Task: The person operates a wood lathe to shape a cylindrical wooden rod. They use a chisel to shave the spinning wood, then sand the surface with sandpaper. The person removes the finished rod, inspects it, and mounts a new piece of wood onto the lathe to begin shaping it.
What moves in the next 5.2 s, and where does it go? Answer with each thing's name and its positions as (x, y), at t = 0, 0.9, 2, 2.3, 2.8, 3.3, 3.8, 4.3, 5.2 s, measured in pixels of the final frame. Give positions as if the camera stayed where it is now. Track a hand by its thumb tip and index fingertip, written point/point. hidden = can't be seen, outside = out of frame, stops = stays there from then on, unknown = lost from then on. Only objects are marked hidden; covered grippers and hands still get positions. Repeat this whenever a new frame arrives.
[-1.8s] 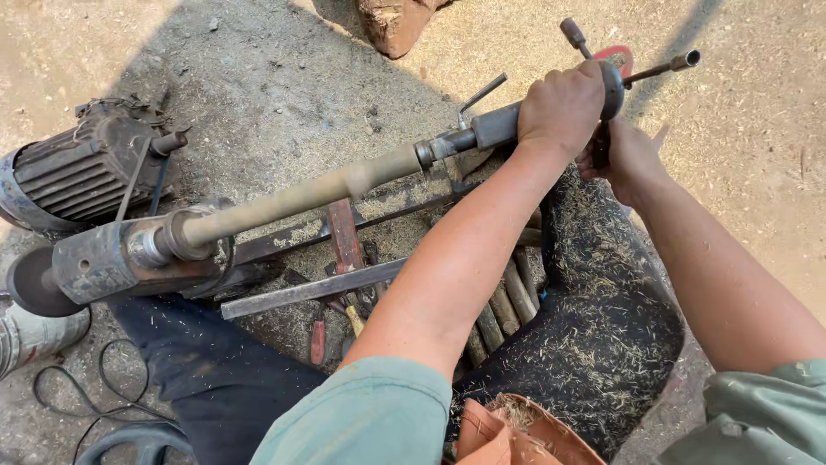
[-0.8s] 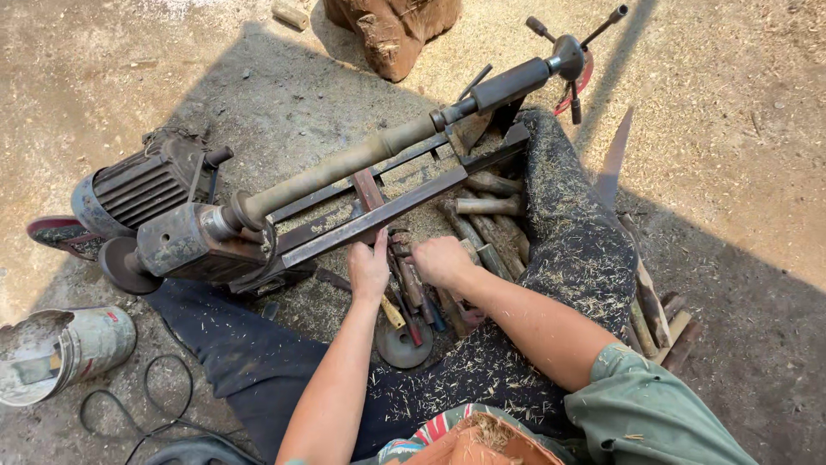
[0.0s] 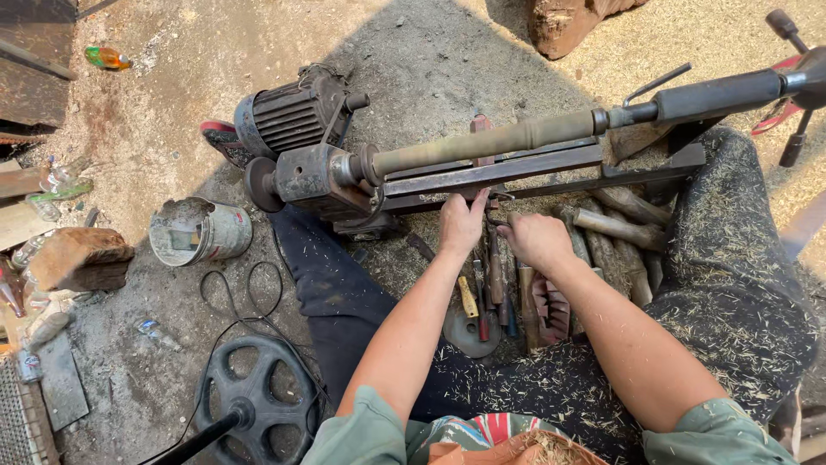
flat chisel with yellow wooden handle: (462, 282) (462, 282) (462, 282) (459, 274) (435, 283) (396, 250) (390, 232) stops
long metal tool rest bar: (490, 173) (484, 179) (467, 170) stops
left hand: (485, 191)/(475, 195) (483, 200)/(473, 206) (474, 278)/(467, 289) (473, 276)/(470, 286) (430, 278)/(425, 281) (408, 206)/(431, 223) (404, 196)/(426, 215) stops
right hand: (500, 230)/(518, 229) (497, 239)/(505, 233) (485, 273)/(494, 269) (470, 266)/(484, 273) (443, 259)/(435, 269) (411, 222)/(406, 231) (409, 213)/(398, 215) stops

